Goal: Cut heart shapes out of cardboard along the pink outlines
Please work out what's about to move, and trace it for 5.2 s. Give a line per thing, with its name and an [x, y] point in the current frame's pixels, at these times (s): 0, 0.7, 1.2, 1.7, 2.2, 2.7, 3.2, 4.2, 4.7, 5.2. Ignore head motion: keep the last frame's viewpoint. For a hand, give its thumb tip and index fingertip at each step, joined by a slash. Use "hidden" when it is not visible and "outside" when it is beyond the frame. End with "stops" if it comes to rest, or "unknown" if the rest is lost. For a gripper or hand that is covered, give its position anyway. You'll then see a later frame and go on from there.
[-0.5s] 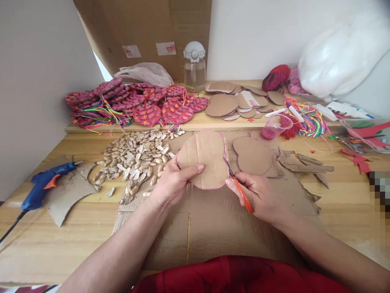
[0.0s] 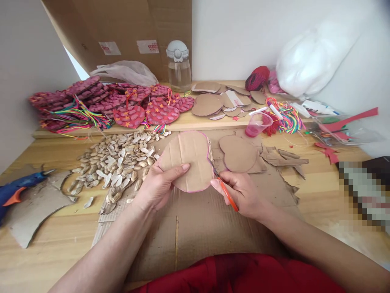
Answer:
cardboard heart with pink outline: [188, 161] [187, 162] [187, 162] [187, 162] [185, 161] [185, 160] [183, 158] [188, 159] [197, 173] [197, 164]
orange-handled scissors: [222, 186] [224, 188] [224, 188] [222, 187] [220, 187] [219, 186] [218, 187] [229, 177] [239, 163] [235, 167]
left hand: [190, 164]/[183, 144] [191, 167]/[183, 145] [191, 165]/[179, 142] [190, 165]/[179, 141] [189, 163]/[177, 141] [189, 161]/[179, 139] [183, 157]/[171, 136] [189, 161]/[180, 141] [197, 174]/[192, 157] [191, 167]/[175, 135]
right hand: [211, 184]/[227, 196] [212, 182]/[227, 196] [212, 182]/[228, 197] [211, 182]/[226, 198] [209, 184]/[225, 198] [208, 187]/[225, 197] [206, 192]/[225, 198] [212, 182]/[214, 181] [222, 166]/[224, 169] [221, 169]/[225, 174]

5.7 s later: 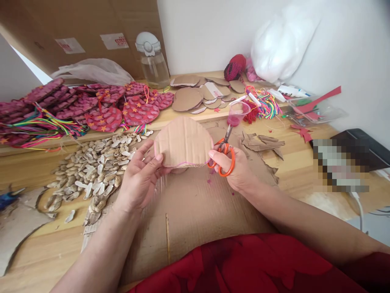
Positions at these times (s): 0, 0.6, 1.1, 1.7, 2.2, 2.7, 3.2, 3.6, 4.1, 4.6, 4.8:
cardboard heart with pink outline: [184, 144] [180, 151] [178, 151] [181, 157] [169, 164] [168, 164] [170, 164] [173, 165] [176, 166] [178, 169] [178, 168]
orange-handled scissors: [224, 151] [217, 160] [219, 156] [218, 160] [213, 166] [209, 180] [211, 176] [213, 176] [212, 175] [215, 173] [214, 172]
left hand: [166, 157]/[158, 144] [184, 173]/[152, 134] [168, 159]/[162, 153] [182, 170]/[178, 161] [164, 159]/[157, 144] [165, 162]/[157, 147] [165, 161]/[154, 143] [165, 162]/[154, 143] [169, 165]/[157, 145] [176, 169]/[166, 150] [177, 167]/[165, 149]
right hand: [207, 152]/[211, 157] [201, 162]/[207, 168] [202, 158]/[210, 164] [202, 163]/[206, 170] [197, 173]/[207, 179] [193, 184]/[215, 184] [197, 177]/[213, 184] [199, 173]/[213, 183] [199, 174]/[214, 185] [201, 172]/[213, 185] [201, 170]/[213, 184]

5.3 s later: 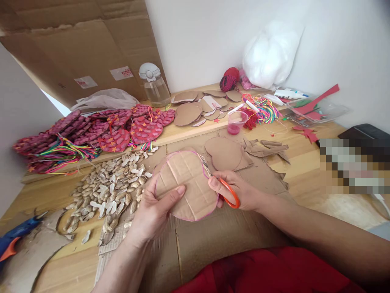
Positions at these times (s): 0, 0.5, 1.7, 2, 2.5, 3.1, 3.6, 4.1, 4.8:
cardboard heart with pink outline: [187, 184] [190, 185] [192, 186] [192, 186] [192, 188] [191, 187] [191, 189] [187, 190] [185, 192]

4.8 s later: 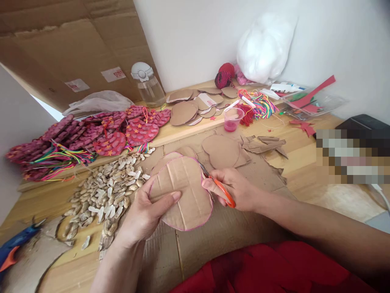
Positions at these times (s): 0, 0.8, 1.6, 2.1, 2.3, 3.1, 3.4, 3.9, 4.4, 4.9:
cardboard heart with pink outline: [182, 193] [177, 197] [174, 199] [177, 192] [179, 185] [182, 188] [184, 161] [166, 159] [174, 166] [182, 173]
orange-handled scissors: [218, 184] [217, 187] [215, 188] [219, 172] [218, 174] [219, 172] [220, 171] [214, 195] [213, 215] [211, 214]
left hand: [183, 191]/[175, 170] [178, 193]/[175, 175] [176, 197]/[173, 176] [174, 194]/[171, 171] [176, 188]/[169, 164] [173, 180]/[163, 158] [164, 175]/[159, 167] [150, 171]/[147, 163] unknown
right hand: [200, 186]/[219, 195] [198, 189]/[218, 199] [197, 193]/[221, 200] [202, 178]/[216, 182] [201, 184]/[209, 185] [202, 173]/[212, 176] [203, 171]/[208, 179] [201, 205]/[216, 201] [197, 235]/[218, 222] [196, 234]/[218, 220]

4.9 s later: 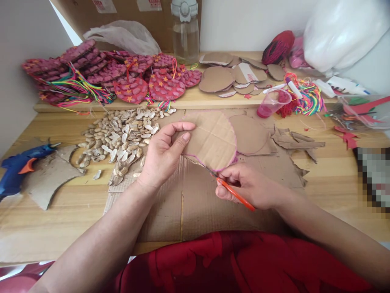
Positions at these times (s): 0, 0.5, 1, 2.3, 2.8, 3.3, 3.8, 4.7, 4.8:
right hand: [211, 199]/[232, 195] [211, 199]/[229, 195] [214, 205]/[232, 195] [210, 195]/[230, 193] [212, 193]/[229, 195] stops

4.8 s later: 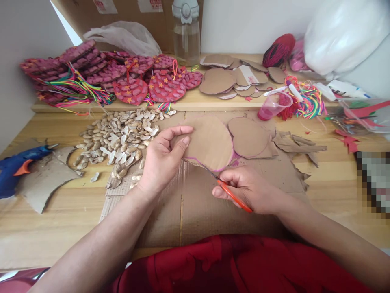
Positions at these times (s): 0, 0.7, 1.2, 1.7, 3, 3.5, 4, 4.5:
cardboard heart with pink outline: [205, 142] [207, 144] [209, 143] [210, 143] [210, 146] stops
left hand: [190, 139]/[191, 129] [192, 141]/[194, 132] [192, 140]/[193, 132] [194, 142]/[194, 133] [195, 142]/[196, 135] [196, 143]/[196, 136] stops
right hand: [211, 195]/[231, 198] [210, 194]/[231, 199] [209, 193]/[232, 196] [209, 195]/[233, 197] [208, 197]/[227, 197] stops

